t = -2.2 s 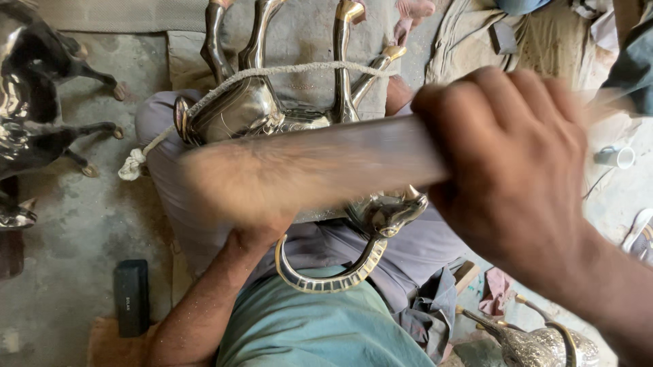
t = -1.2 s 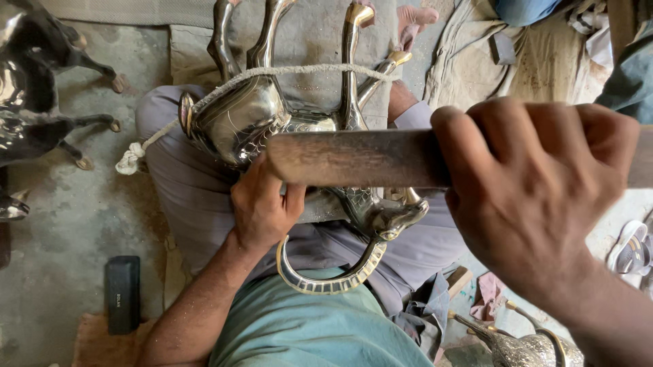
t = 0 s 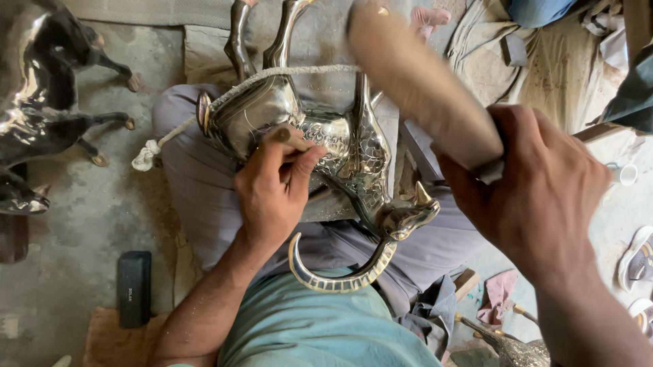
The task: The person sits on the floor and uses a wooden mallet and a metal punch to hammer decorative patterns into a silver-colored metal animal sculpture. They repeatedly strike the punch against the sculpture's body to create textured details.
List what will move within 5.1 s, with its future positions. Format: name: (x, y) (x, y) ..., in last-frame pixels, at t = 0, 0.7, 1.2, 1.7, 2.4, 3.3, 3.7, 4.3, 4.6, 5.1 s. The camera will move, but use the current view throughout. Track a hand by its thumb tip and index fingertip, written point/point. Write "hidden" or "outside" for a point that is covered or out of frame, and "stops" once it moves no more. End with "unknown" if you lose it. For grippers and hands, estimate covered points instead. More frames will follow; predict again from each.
flat wooden mallet: (454, 117) (425, 168) (377, 164) (372, 180) (383, 173) (354, 174) (347, 182) (364, 190) (370, 172) (300, 176)
left hand: (316, 155)/(299, 147) (308, 166)/(299, 160) (318, 176)/(302, 164) (309, 191)/(302, 186) (312, 187)/(306, 178) (317, 185)/(309, 170) (317, 189)/(305, 172) (315, 185)/(308, 174) (306, 178)/(293, 170) (309, 179)/(301, 164)
right hand: (450, 158)/(495, 126) (442, 156)/(454, 141) (437, 182)/(448, 137) (407, 173)/(411, 139) (416, 164)/(411, 137) (428, 158)/(419, 140) (426, 166)/(419, 139) (406, 167)/(423, 155) (428, 166)/(435, 139) (399, 137)/(398, 110)

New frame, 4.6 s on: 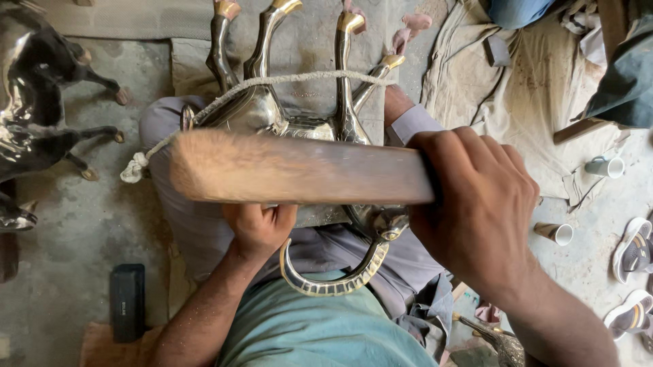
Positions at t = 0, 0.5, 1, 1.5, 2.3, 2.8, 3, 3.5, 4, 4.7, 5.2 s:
flat wooden mallet: (357, 173) (288, 180) (318, 167) (343, 164) (352, 158) (336, 173) (356, 168) (399, 182) (494, 222) (475, 210) (433, 170)
metal punch: hidden hidden hidden hidden hidden hidden hidden hidden (191, 195) (275, 168) (272, 191)
left hand: (297, 182)/(284, 175) (302, 183)/(293, 168) (301, 189)/(296, 183) (301, 190)/(296, 181) (307, 185)/(294, 173) (300, 189)/(292, 188) (297, 192)/(290, 189) (299, 187)/(291, 175) (225, 194)/(196, 181) (303, 169)/(280, 151) (303, 181)/(281, 169)
right hand: (415, 166)/(419, 138) (384, 138)/(380, 112) (369, 149)/(372, 124) (380, 150)/(371, 125) (382, 133)/(372, 116) (376, 154)/(379, 132) (383, 150)/(385, 133) (439, 167)/(438, 154) (454, 230)/(458, 233) (443, 214)/(484, 202) (454, 146)/(468, 122)

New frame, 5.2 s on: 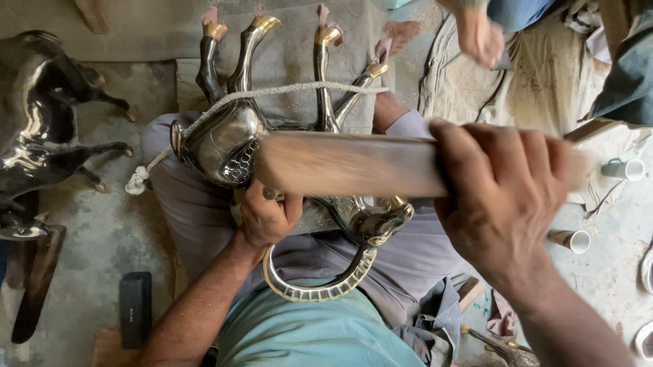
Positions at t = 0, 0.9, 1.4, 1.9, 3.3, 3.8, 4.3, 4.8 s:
flat wooden mallet: (418, 166) (439, 158) (433, 161) (412, 165) (413, 133) (434, 139) (409, 134) (427, 130)
metal punch: (269, 193) hidden hidden hidden (286, 172) (288, 170) stops
left hand: (300, 183)/(277, 171) (300, 185)/(293, 176) (307, 195)/(301, 170) (305, 182)/(293, 168) (303, 179)/(287, 157) (303, 177)/(287, 153) (307, 175)/(294, 160) (306, 176)/(293, 158)
right hand: (439, 143)/(448, 118) (411, 140)/(417, 125) (424, 142)/(415, 129) (424, 139)/(418, 126) (419, 140)/(422, 99) (418, 109)/(419, 104) (438, 136)/(418, 103) (422, 141)/(435, 113)

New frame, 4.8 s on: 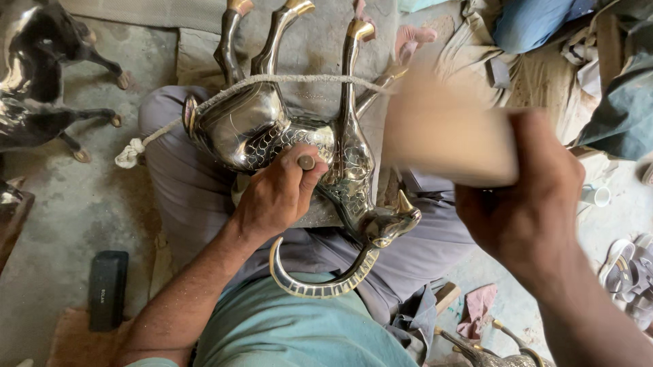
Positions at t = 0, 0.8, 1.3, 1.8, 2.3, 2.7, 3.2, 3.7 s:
flat wooden mallet: (469, 143) (443, 170) (423, 175) (457, 209) (485, 234) (460, 211) (451, 184) (433, 146)
metal punch: (306, 163) (264, 178) (236, 186) (206, 195) (175, 205) (199, 159) (243, 133) (310, 134)
left hand: (321, 172)/(310, 152) (300, 176)/(276, 161) (305, 176)/(294, 156) (295, 177)/(284, 164) (197, 207)/(182, 195) (233, 175)/(210, 151) (266, 151)/(247, 118) (301, 159)/(299, 132)
right hand: (461, 153)/(482, 127) (469, 156)/(466, 136) (423, 156)/(417, 138) (451, 187)/(440, 178) (442, 239)/(452, 238) (431, 224)/(445, 225) (422, 203)/(439, 199) (417, 153)/(437, 132)

